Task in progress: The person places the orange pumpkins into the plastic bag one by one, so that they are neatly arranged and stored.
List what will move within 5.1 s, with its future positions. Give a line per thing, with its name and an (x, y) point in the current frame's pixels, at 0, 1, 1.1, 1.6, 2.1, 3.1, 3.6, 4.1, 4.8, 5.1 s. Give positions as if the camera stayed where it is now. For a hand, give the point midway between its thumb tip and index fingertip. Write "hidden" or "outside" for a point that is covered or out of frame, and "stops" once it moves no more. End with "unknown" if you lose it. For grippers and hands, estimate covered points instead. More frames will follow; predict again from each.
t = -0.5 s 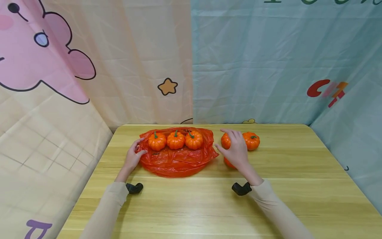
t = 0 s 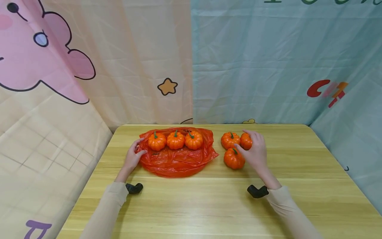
small orange pumpkin: (246, 141) (246, 141) (246, 141) (246, 141) (250, 141) (251, 142) (254, 144) (255, 142) (238, 143) (228, 143)
right hand: (238, 138) (257, 142) (256, 142) (253, 141) (251, 140) (252, 142) (256, 143) (257, 143) (238, 144) (229, 145)

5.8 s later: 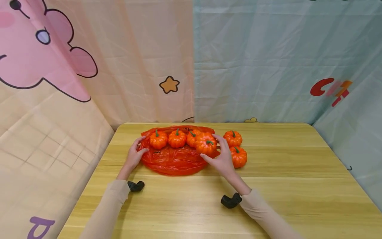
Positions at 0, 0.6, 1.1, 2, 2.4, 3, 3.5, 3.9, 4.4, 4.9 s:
small orange pumpkin: (206, 144) (185, 147) (172, 145) (163, 151) (162, 156) stops
right hand: (205, 145) (184, 147) (171, 146) (162, 151) (161, 155) (163, 155) (162, 154) (162, 154) (164, 152) (174, 147)

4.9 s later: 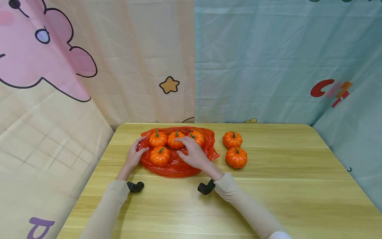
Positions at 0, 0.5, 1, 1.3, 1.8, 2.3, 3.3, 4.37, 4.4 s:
right hand: (174, 147) (187, 144) (204, 142) (215, 143) (231, 147) (237, 151) (236, 157) stops

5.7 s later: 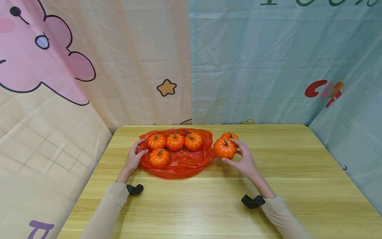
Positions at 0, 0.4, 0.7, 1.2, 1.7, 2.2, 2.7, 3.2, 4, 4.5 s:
small orange pumpkin: (224, 149) (213, 149) (204, 148) (192, 148) (182, 153) (179, 155) (178, 156) stops
right hand: (225, 150) (214, 149) (204, 148) (191, 148) (180, 152) (178, 154) stops

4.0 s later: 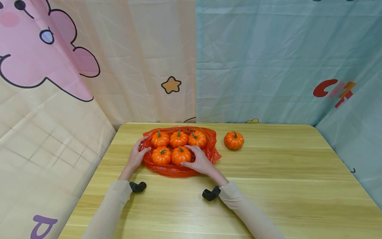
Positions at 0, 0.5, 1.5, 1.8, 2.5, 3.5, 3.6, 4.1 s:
right hand: (181, 155) (183, 154) (203, 151) (211, 148) (235, 140) stops

